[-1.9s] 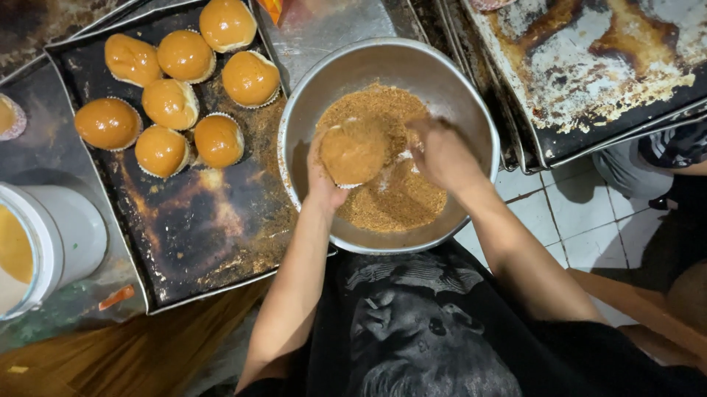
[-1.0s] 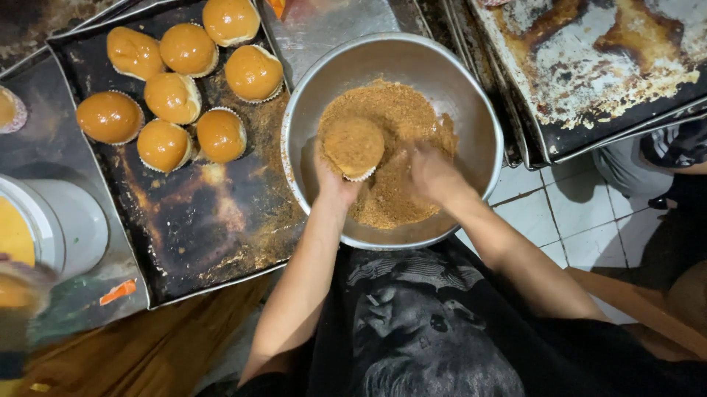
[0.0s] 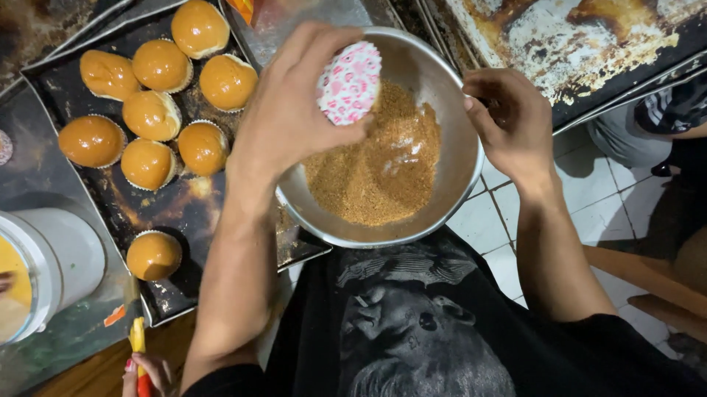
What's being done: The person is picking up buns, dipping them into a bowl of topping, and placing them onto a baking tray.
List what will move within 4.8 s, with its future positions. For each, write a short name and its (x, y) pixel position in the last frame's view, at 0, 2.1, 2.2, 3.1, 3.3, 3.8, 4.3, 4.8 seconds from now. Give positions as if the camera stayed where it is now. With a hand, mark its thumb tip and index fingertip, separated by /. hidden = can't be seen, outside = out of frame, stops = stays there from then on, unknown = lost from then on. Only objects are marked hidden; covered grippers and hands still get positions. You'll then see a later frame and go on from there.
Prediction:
round bun in a pink-patterned paper cup: (350, 84) hidden outside hidden hidden hidden hidden hidden
round bun in a pink-patterned paper cup: (154, 256) (154, 256) (154, 256) (154, 256) (154, 256) (216, 187) (200, 193) (265, 164)
left hand: (369, 129)/(363, 39) (392, 143)/(391, 154) (390, 148)/(386, 140) (224, 210)/(190, 213) (237, 220)/(158, 225) (224, 207)/(169, 213) (170, 230)/(177, 195) (206, 169)/(241, 134)

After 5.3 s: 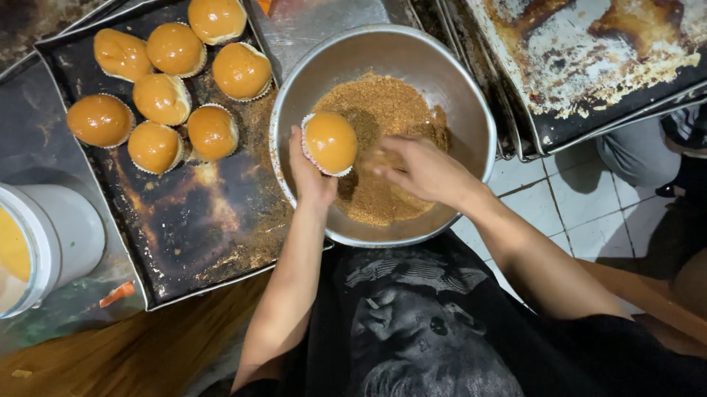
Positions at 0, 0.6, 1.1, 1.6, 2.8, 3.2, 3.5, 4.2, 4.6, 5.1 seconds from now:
round bun in a pink-patterned paper cup: (329, 143) (334, 146) (358, 151) (349, 148) (364, 156) (350, 137) (345, 142) (356, 131) (339, 128) (484, 80)
left hand: (292, 130)/(308, 126) (304, 131)/(333, 124) (329, 127)/(354, 128) (317, 119)/(351, 121) (344, 126)/(365, 128) (324, 121)/(328, 120) (319, 123)/(340, 124) (368, 147)/(366, 103) (349, 121)/(339, 104) (375, 113)/(364, 104)
right hand: (380, 170)/(371, 156) (401, 220)/(391, 207) (400, 135)/(391, 117) (403, 183)/(394, 178) (373, 144)/(365, 134) (384, 213)/(386, 205) (384, 200)/(379, 198) (437, 158)/(434, 148) (409, 188)/(411, 149) (483, 126)/(534, 30)

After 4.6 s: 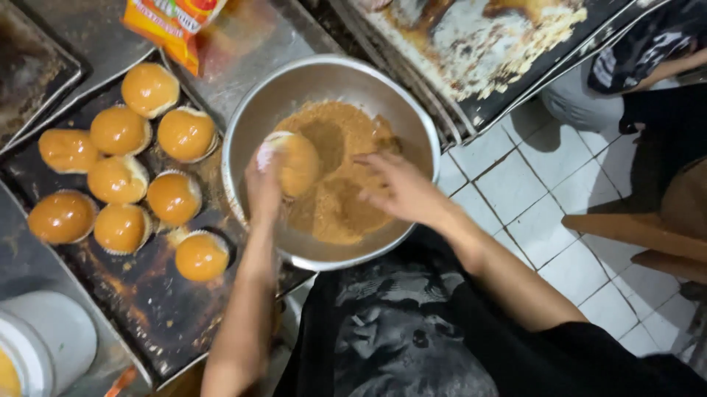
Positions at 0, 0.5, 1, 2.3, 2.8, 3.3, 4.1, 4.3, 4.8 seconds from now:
round bun in a pink-patterned paper cup: (288, 163) (397, 87) (413, 16) stops
round bun in a pink-patterned paper cup: (202, 256) (202, 256) (202, 256) (189, 254) (185, 220) (223, 217) (229, 220) (226, 227) (223, 228)
left hand: (292, 156)/(280, 142) (315, 142)/(303, 136) (341, 152)/(343, 169) (215, 260)/(159, 273) (162, 253)/(161, 209) (174, 233)/(204, 185) (185, 234)/(209, 193) (186, 241)/(208, 203) (180, 243)/(206, 206)
right hand: (362, 202)/(353, 166) (406, 128)/(421, 33) (459, 34)/outside (317, 219)/(308, 216) (358, 220)/(337, 217) (374, 160)/(376, 159) (364, 152)/(360, 153) (350, 159)/(341, 153) (316, 90)/(314, 72)

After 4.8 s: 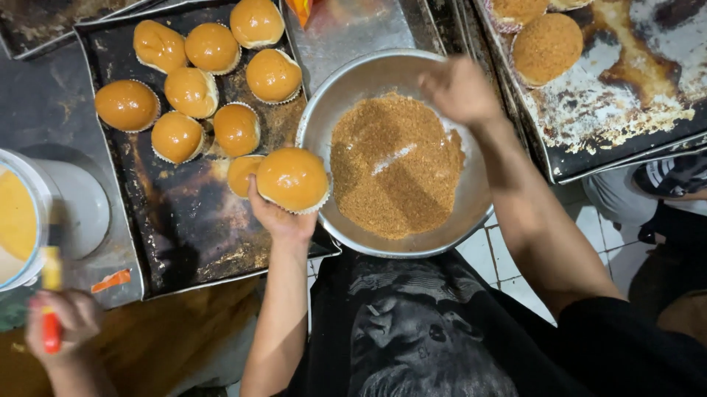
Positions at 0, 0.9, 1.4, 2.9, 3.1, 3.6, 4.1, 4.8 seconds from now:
round bun in a pink-patterned paper cup: (293, 180) (336, 166) (360, 156) (377, 174) (375, 175) (366, 163) (384, 174) (374, 137)
left hand: (250, 178)/(281, 153) (299, 153)/(316, 147) (328, 141)/(346, 137) (359, 140)/(375, 146) (357, 152)/(376, 158) (344, 151)/(365, 147) (367, 144)/(388, 151) (385, 151)/(378, 110)
right hand: (426, 89)/(427, 72) (402, 235)/(399, 216) (410, 161)/(410, 139) (406, 176)/(389, 157) (434, 179)/(416, 141) (406, 204)/(393, 185) (413, 145)/(402, 137) (402, 240)/(399, 227)

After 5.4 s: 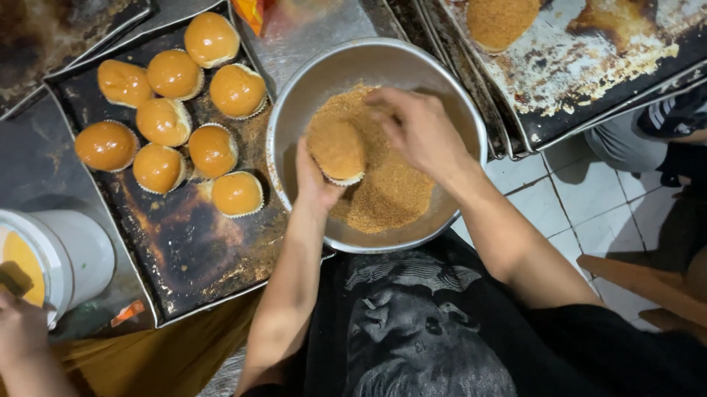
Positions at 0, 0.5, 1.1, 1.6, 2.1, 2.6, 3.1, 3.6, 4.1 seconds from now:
round bun in a pink-patterned paper cup: (337, 150) (332, 153) (335, 119) (344, 119) (483, 81) outside stops
round bun in a pink-patterned paper cup: (236, 194) (236, 194) (236, 194) (236, 194) (236, 194) (236, 194) (236, 194) (226, 191) (219, 204)
left hand: (315, 128)/(336, 130) (302, 131)/(325, 130) (358, 137)/(344, 93) (365, 123)/(350, 98) (397, 119)/(371, 109) (387, 134)/(374, 124) (267, 220)/(208, 218) (257, 202)/(193, 208) (216, 236)/(193, 197)
right hand: (377, 125)/(366, 112) (382, 217)/(379, 207) (428, 147)/(425, 128) (423, 176)/(420, 136) (497, 124)/(513, 43) (582, 23)/outside (445, 136)/(436, 110) (322, 206)/(310, 172) (333, 217)/(330, 200)

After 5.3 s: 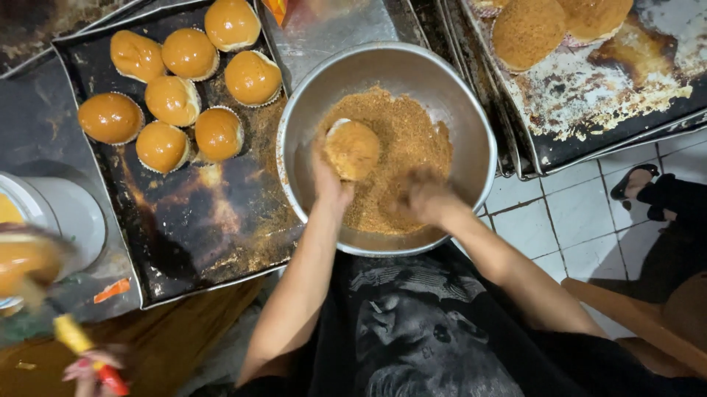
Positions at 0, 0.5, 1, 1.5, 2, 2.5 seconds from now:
round bun in a pink-patterned paper cup: (351, 150) (359, 159) (348, 155) (366, 160) (348, 155) (358, 160)
left hand: (318, 139)/(329, 132) (335, 138)/(359, 136) (321, 146)/(342, 139) (342, 142)/(359, 140) (322, 145)/(339, 140) (340, 142)/(352, 138)
right hand: (395, 205)/(400, 180) (393, 162)/(382, 150) (382, 229)/(374, 211) (380, 153)/(368, 139) (388, 238)/(378, 223) (426, 143)/(417, 128)

